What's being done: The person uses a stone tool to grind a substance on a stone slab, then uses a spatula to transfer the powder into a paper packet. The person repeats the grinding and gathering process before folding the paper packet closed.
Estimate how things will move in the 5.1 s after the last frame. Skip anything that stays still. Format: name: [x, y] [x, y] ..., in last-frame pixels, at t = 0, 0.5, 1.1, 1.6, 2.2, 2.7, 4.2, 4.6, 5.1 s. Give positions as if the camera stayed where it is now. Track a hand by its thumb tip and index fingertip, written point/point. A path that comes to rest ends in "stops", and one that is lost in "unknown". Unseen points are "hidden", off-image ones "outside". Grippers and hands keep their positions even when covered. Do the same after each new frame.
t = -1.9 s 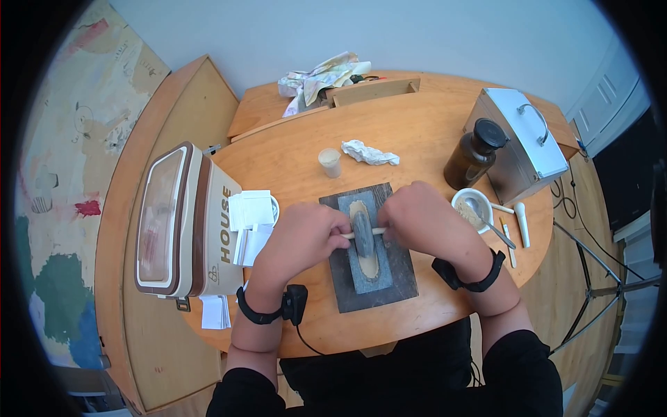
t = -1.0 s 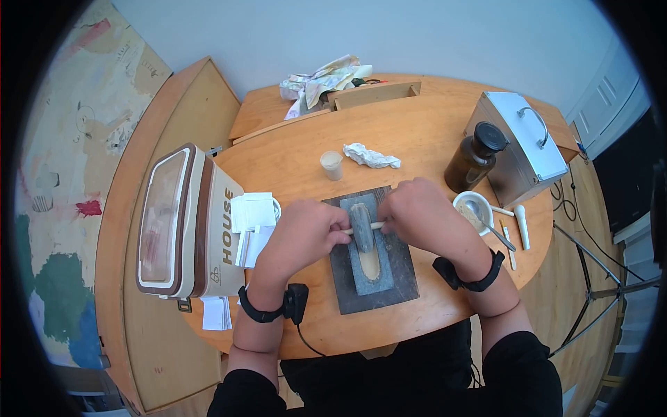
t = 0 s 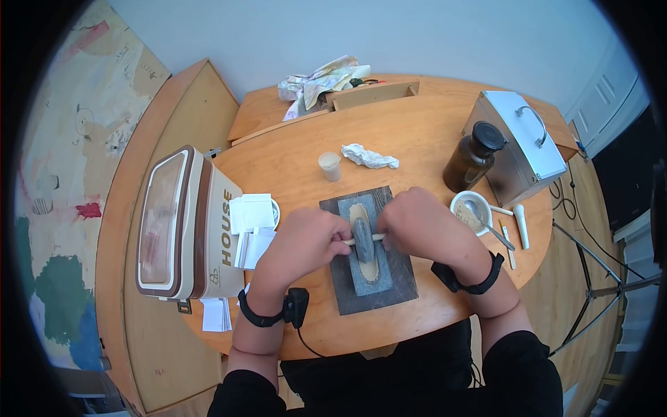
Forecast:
stone grinding wheel with wooden axle: [364, 239] [357, 216] [367, 253] [365, 249] [359, 218] [364, 241] [365, 241] [368, 254] [359, 225]
left hand: [348, 252]/[343, 242] [343, 227]/[336, 218] [352, 263]/[347, 254] [350, 260]/[345, 250] [345, 228]/[340, 220] [348, 250]/[343, 241] [349, 250]/[343, 240] [351, 264]/[347, 255] [347, 235]/[340, 227]
right hand: [392, 239]/[392, 233] [384, 217]/[388, 213] [397, 250]/[394, 244] [396, 249]/[394, 240] [388, 219]/[391, 215] [392, 240]/[392, 234] [392, 238]/[393, 233] [398, 252]/[396, 245] [389, 224]/[391, 222]

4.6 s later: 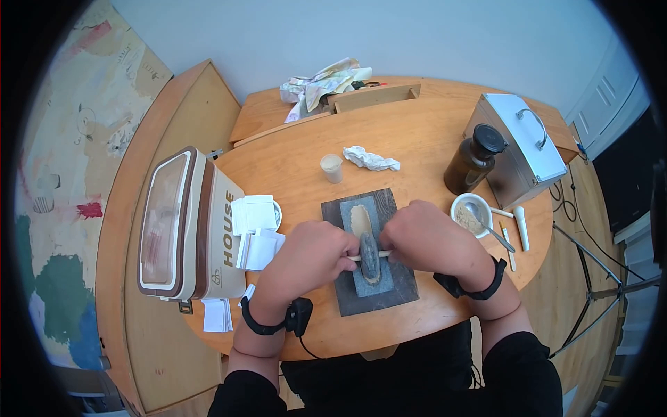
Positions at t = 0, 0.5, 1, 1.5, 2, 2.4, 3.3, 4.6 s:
stone grinding wheel with wooden axle: [369, 255] [361, 227] [362, 228] [369, 254] [365, 235] [361, 221] [370, 262] [353, 199]
left hand: [352, 265]/[348, 257] [349, 236]/[342, 229] [349, 236]/[342, 228] [352, 263]/[348, 254] [349, 244]/[344, 236] [349, 231]/[342, 223] [354, 277]/[347, 264] [338, 211]/[334, 204]
right hand: [399, 253]/[397, 247] [390, 226]/[392, 224] [390, 227]/[392, 222] [398, 253]/[395, 244] [395, 232]/[395, 230] [389, 220]/[393, 217] [401, 261]/[400, 253] [388, 201]/[388, 189]

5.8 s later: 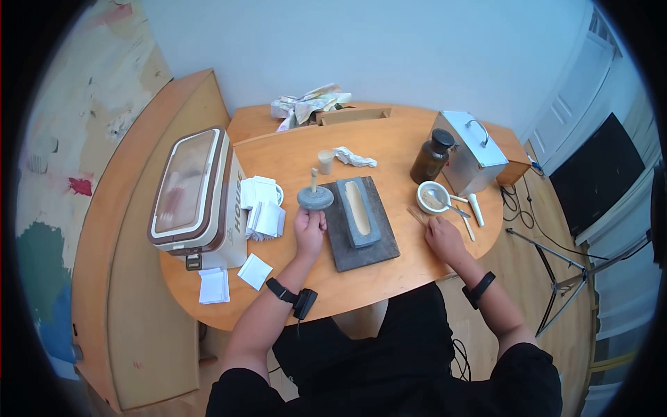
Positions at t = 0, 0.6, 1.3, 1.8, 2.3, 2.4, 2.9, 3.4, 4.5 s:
thin metal spatula: [419, 218] [373, 182] [368, 193] [364, 206] [362, 198] [364, 198] [361, 197] [373, 206] [386, 222]
right hand: [429, 227]/[432, 226] [385, 186]/[387, 187] [384, 189]/[385, 188] [382, 207]/[383, 207] [379, 204]/[381, 202] [378, 204]/[379, 203] [375, 202]/[376, 202] [384, 213]/[384, 212] [397, 226]/[396, 229]

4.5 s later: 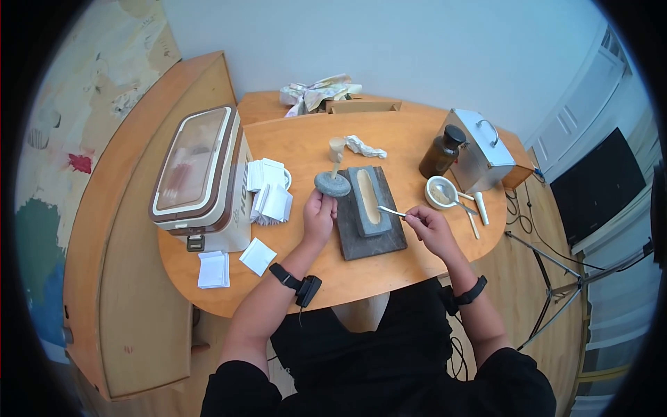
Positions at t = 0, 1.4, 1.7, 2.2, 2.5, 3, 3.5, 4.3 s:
thin metal spatula: [396, 213] [385, 176] [383, 174] [386, 173] [375, 176] [377, 179] stops
right hand: [407, 217]/[406, 221] [399, 184]/[392, 177] [398, 181]/[390, 172] [404, 185]/[392, 173] [400, 187]/[387, 175] stops

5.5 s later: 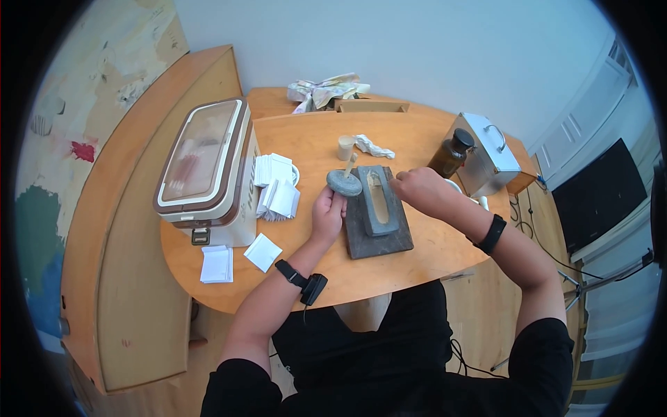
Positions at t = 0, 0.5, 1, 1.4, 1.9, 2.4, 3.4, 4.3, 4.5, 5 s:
thin metal spatula: [385, 185] [385, 174] [381, 182] [385, 175] [379, 181] [378, 179] [378, 188] [377, 186] [377, 188] [393, 217]
right hand: [404, 190]/[405, 187] [403, 187]/[403, 185] [394, 191]/[395, 187] [394, 182]/[393, 176] [390, 195]/[386, 185] [393, 193]/[387, 185] [387, 195]/[385, 189] [390, 193]/[387, 187] [388, 192]/[389, 191] [403, 222]/[404, 217]

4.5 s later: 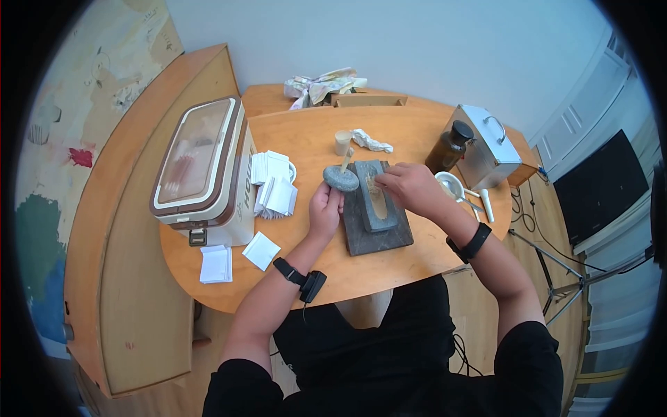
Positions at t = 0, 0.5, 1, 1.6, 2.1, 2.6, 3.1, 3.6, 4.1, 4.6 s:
thin metal spatula: [374, 182] [391, 212] [377, 193] [384, 212] [384, 206] [381, 201] [385, 202] [396, 211] [384, 209] [390, 208]
right hand: [385, 186]/[386, 185] [401, 217]/[402, 212] [391, 200]/[387, 197] [393, 219]/[393, 215] [394, 214]/[394, 211] [394, 212]/[394, 209] [397, 211]/[396, 207] [404, 216]/[403, 209] [395, 218]/[395, 213] [399, 217]/[399, 213]

